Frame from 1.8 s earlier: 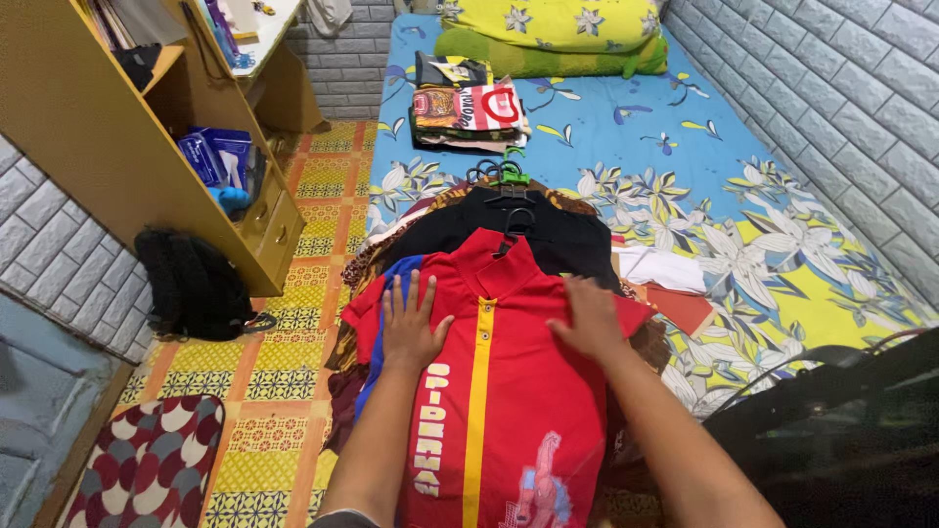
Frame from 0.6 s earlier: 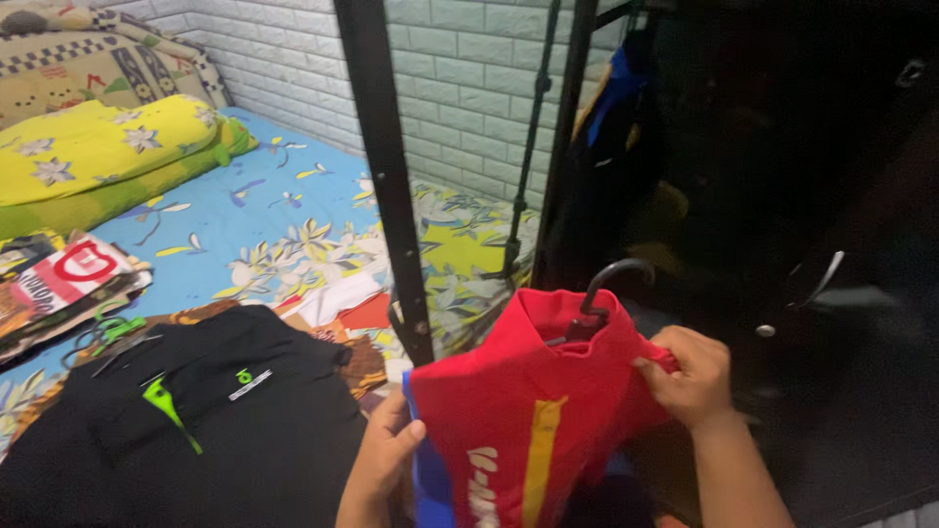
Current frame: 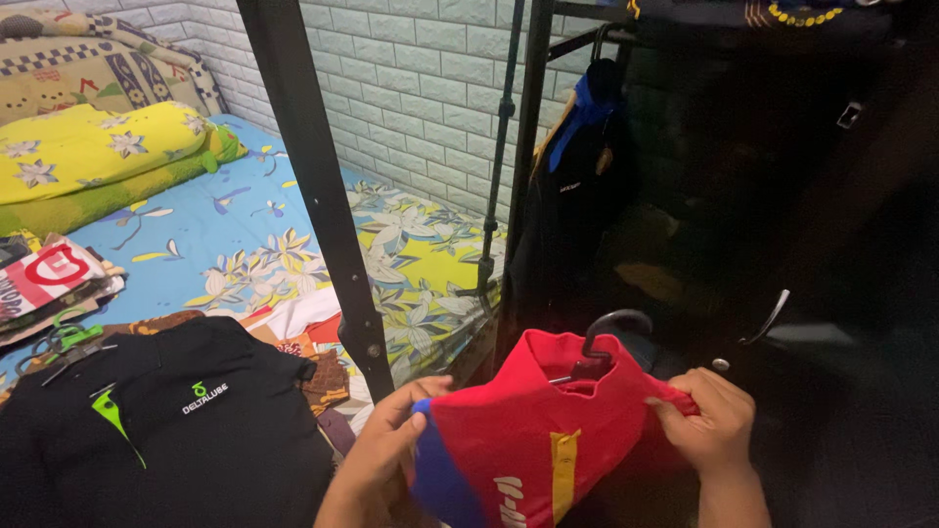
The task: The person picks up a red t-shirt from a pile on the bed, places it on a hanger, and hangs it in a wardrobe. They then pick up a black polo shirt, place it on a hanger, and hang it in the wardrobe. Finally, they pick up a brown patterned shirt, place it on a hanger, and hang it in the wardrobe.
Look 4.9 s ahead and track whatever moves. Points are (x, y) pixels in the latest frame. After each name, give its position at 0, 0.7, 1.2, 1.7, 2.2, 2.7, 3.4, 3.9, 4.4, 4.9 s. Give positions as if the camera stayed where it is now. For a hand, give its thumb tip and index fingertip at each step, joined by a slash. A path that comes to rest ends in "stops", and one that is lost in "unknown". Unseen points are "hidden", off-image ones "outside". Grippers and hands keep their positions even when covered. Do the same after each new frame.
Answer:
red Spider-Man shirt on a black hanger: (543, 440) (543, 433) (532, 437) (536, 425) (529, 430) (485, 471) (471, 442) (452, 431) (441, 431) (445, 424)
left hand: (421, 418)/(431, 416) (372, 425)/(368, 424) (354, 455)/(343, 449) (316, 437)/(317, 426) (360, 448)/(334, 403) (403, 463)/(408, 450) (325, 457)/(337, 462) (319, 452)/(334, 454) (303, 455)/(317, 453) (303, 463)/(312, 463)
right hand: (637, 388)/(669, 398) (646, 358)/(678, 365) (630, 355)/(662, 363) (648, 350)/(682, 359) (634, 354)/(661, 369) (550, 398)/(569, 390) (608, 374)/(552, 359) (543, 391)/(518, 381) (585, 366)/(549, 344) (592, 372)/(589, 321)

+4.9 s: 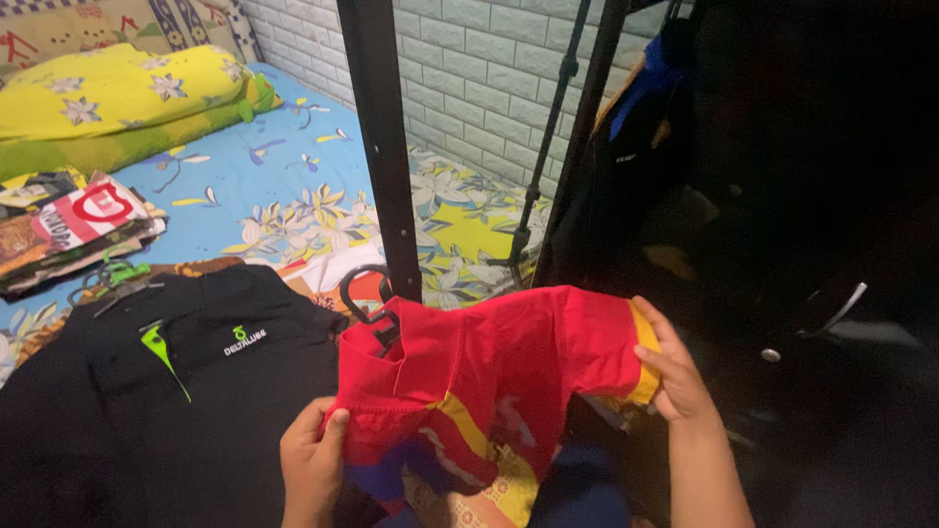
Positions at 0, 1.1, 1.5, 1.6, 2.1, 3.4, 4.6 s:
red Spider-Man shirt on a black hanger: (477, 389) (480, 375) (436, 286) (419, 273) (410, 237) (409, 226) (436, 242)
left hand: (343, 410)/(351, 411) (341, 375)/(347, 379) (283, 294)/(298, 308) (254, 281)/(269, 297) (209, 242)/(224, 257) (232, 235)/(240, 242) (335, 230)/(334, 241)
right hand: (633, 350)/(632, 300) (653, 340)/(657, 317) (654, 205)/(660, 189) (667, 188)/(669, 163) (661, 168)/(660, 139) (708, 149)/(727, 115) (527, 201)/(543, 183)

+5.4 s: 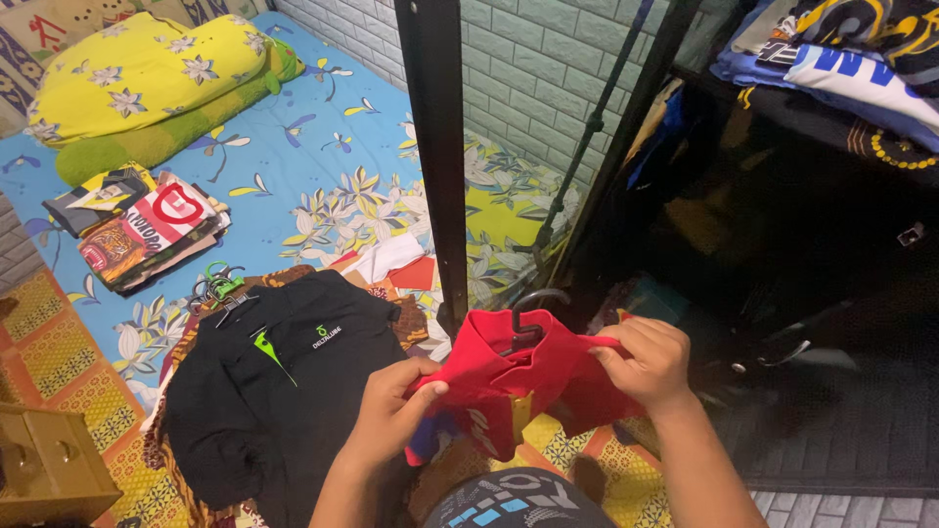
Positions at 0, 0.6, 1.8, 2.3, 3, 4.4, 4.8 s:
red Spider-Man shirt on a black hanger: (521, 384) (519, 383) (540, 378) (542, 369) (552, 371) (511, 390) (494, 383)
left hand: (442, 387)/(441, 376) (428, 382)/(443, 373) (412, 391)/(412, 396) (398, 379)/(398, 380) (420, 396)/(410, 388) (451, 390)/(442, 391) (411, 385)/(407, 389)
right hand: (590, 345)/(600, 338) (593, 343)/(604, 334) (638, 331)/(656, 323) (648, 322)/(664, 318) (653, 316)/(674, 315) (578, 335)/(591, 312) (590, 344)/(588, 325)

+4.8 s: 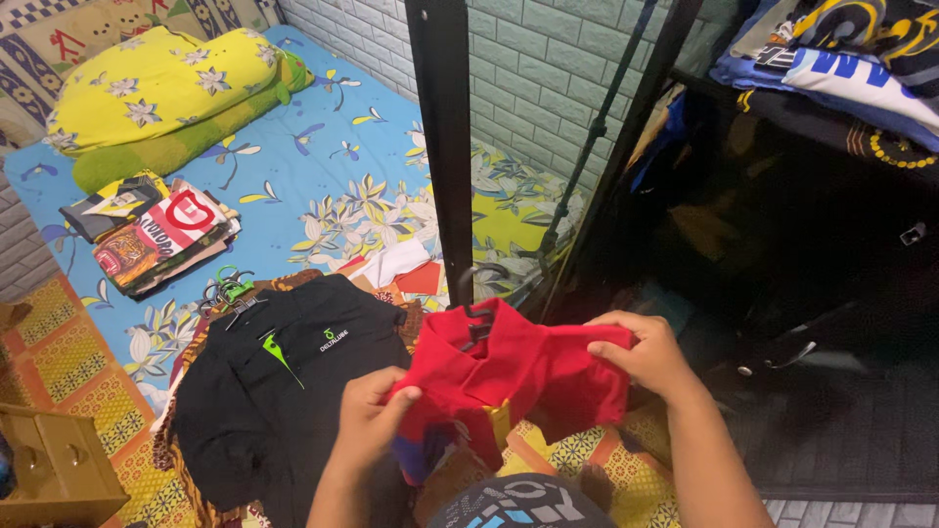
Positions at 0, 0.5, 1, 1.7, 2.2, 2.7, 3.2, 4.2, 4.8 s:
red Spider-Man shirt on a black hanger: (499, 387) (447, 373) (443, 391) (483, 377) (570, 307) (660, 321) (680, 238) (637, 205) (634, 253)
left hand: (417, 389)/(412, 393) (292, 396)/(316, 374) (337, 403)/(351, 398) (410, 375)/(414, 381) (574, 339)/(577, 337) (704, 371)/(719, 333) (697, 290)/(701, 247) (617, 253)/(618, 229) (647, 298)/(655, 273)
right hand: (593, 349)/(591, 329) (610, 336)/(603, 341) (586, 337)/(555, 305) (668, 309)/(679, 299) (593, 370)/(597, 339) (706, 327)/(720, 307) (719, 213)/(737, 197) (628, 171)/(671, 152) (733, 360)/(749, 343)

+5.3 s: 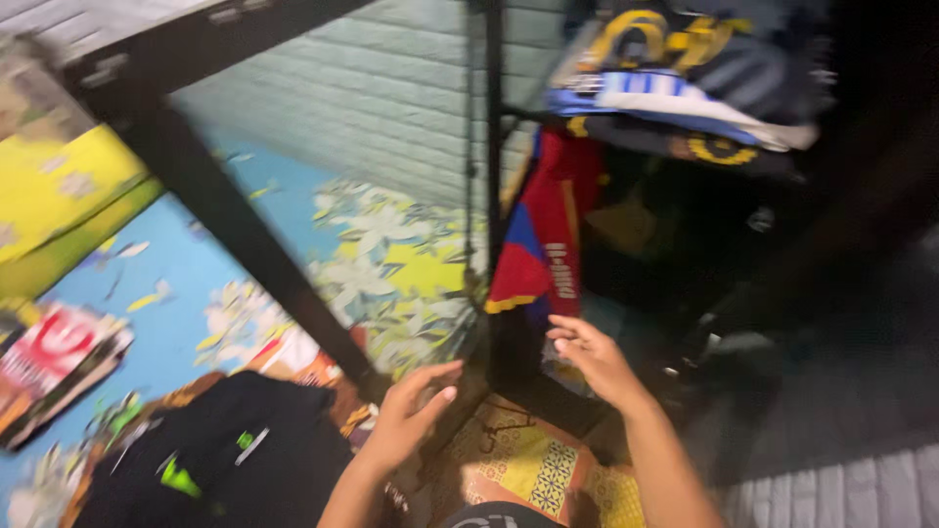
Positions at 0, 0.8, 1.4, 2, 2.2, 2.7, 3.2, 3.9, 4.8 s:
black polo shirt with green placket on a hanger: (220, 469) (220, 469) (220, 469) outside outside outside outside outside (287, 510)
left hand: (451, 396)/(455, 367) outside outside outside outside outside outside outside outside/(141, 502)
right hand: (560, 344)/(551, 319) (333, 485)/(333, 476) (324, 495)/(320, 462) (343, 502)/(332, 484) (291, 477)/(274, 454) (266, 484)/(230, 463) (266, 483)/(253, 472) (432, 449)/(434, 421) (513, 420)/(512, 400)

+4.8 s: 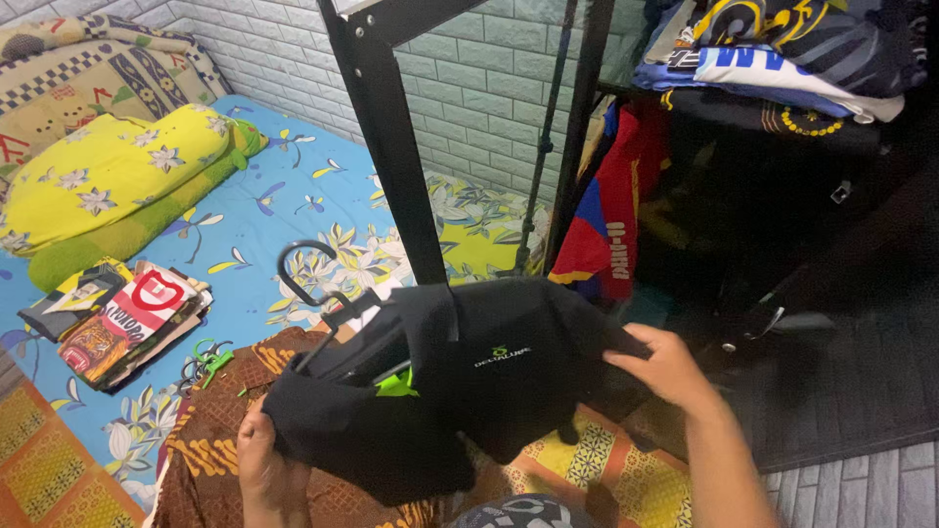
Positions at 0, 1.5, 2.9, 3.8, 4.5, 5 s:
black polo shirt with green placket on a hanger: (433, 389) (521, 427) (551, 384) (545, 376) stops
left hand: (257, 418)/(295, 381) (436, 436)/(434, 413) (408, 441)/(413, 406) (416, 434)/(407, 402) (392, 412)/(393, 392) (397, 425)/(390, 389)
right hand: (609, 359)/(607, 343) (615, 356)/(631, 356) (690, 344)/(692, 346) (673, 338)/(680, 339) (667, 338)/(678, 337) (665, 336)/(678, 338)

